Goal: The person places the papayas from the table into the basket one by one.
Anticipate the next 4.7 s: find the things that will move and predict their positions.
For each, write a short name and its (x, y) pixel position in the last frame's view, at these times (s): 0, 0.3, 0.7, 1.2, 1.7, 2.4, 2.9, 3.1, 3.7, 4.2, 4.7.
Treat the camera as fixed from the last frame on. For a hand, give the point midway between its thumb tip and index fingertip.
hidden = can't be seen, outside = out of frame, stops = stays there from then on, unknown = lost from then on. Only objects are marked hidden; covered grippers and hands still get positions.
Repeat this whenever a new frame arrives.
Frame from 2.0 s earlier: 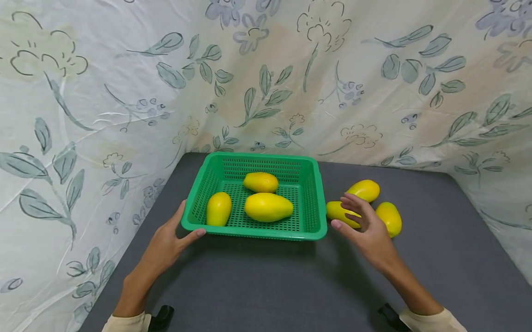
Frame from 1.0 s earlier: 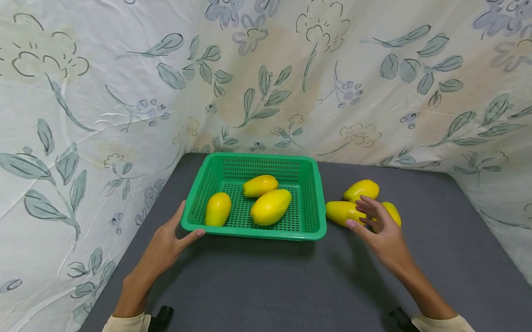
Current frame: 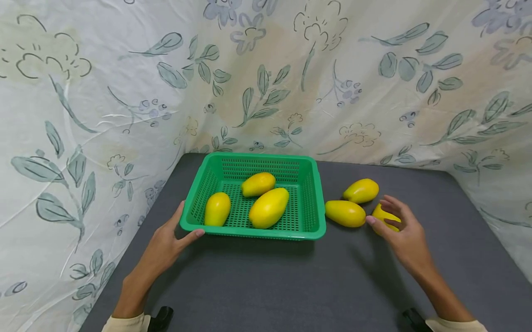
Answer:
right hand: (380, 207) (386, 206) (392, 205) (393, 204) (391, 206) (386, 210) (387, 213) (389, 214) (392, 214) (395, 211) (394, 208)

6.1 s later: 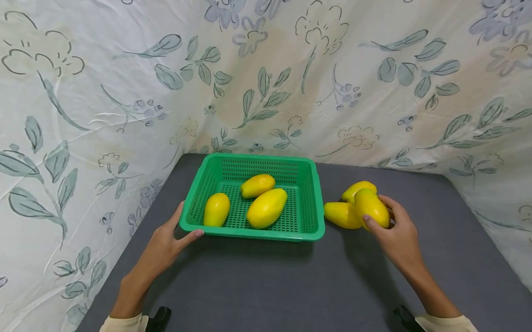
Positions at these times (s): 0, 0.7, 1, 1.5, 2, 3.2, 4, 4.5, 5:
yellow papaya: (372, 209) (360, 207) (356, 206) (347, 208) (337, 209) (284, 220) stops
right hand: (375, 206) (365, 204) (360, 203) (351, 204) (340, 206) (330, 207) (340, 210) (347, 207) (352, 209)

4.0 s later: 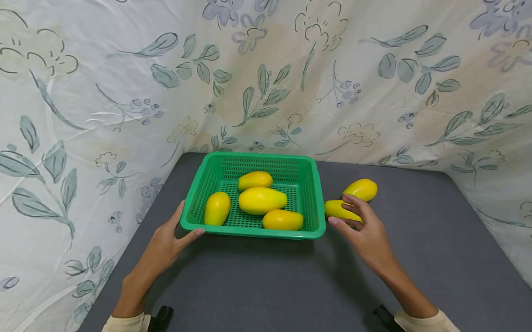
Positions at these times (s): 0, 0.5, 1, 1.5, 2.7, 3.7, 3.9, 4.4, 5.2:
yellow papaya: (343, 212) (343, 212) (343, 212) (343, 212) (343, 212) (348, 208) (349, 209) (351, 211) (358, 204)
right hand: (340, 207) (347, 204) (353, 206) (357, 206) (352, 207) (350, 212) (350, 213) (353, 213) (362, 208)

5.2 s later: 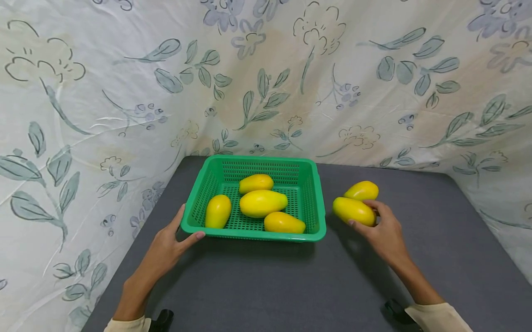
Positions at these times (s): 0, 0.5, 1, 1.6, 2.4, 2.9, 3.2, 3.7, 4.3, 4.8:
yellow papaya: (354, 212) (357, 208) (356, 205) (348, 202) (335, 204) (328, 203) (294, 195) stops
right hand: (361, 212) (363, 209) (363, 206) (355, 203) (342, 204) (336, 203) (335, 202) (342, 205) (351, 205) (362, 204)

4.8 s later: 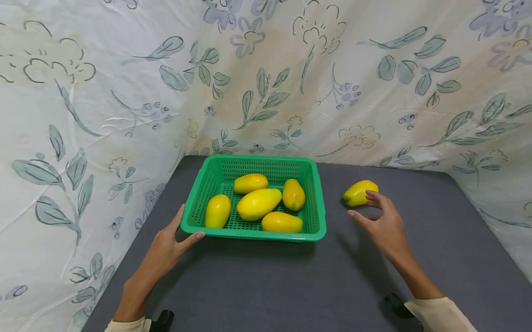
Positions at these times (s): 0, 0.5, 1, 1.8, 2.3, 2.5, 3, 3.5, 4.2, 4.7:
right hand: (361, 202) (366, 200) (368, 196) (368, 191) (365, 190) (364, 190) (363, 192) (365, 192) (363, 189) (357, 186)

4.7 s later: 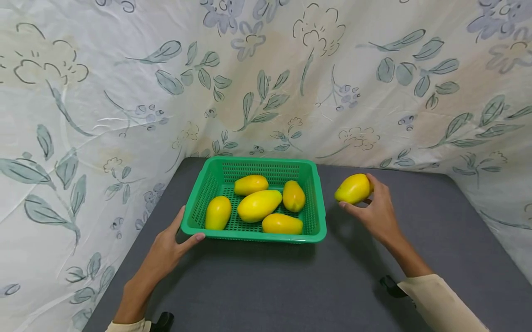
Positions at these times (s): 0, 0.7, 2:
yellow papaya: (353, 189) (339, 189) (299, 215)
right hand: (357, 188) (343, 187) (326, 203)

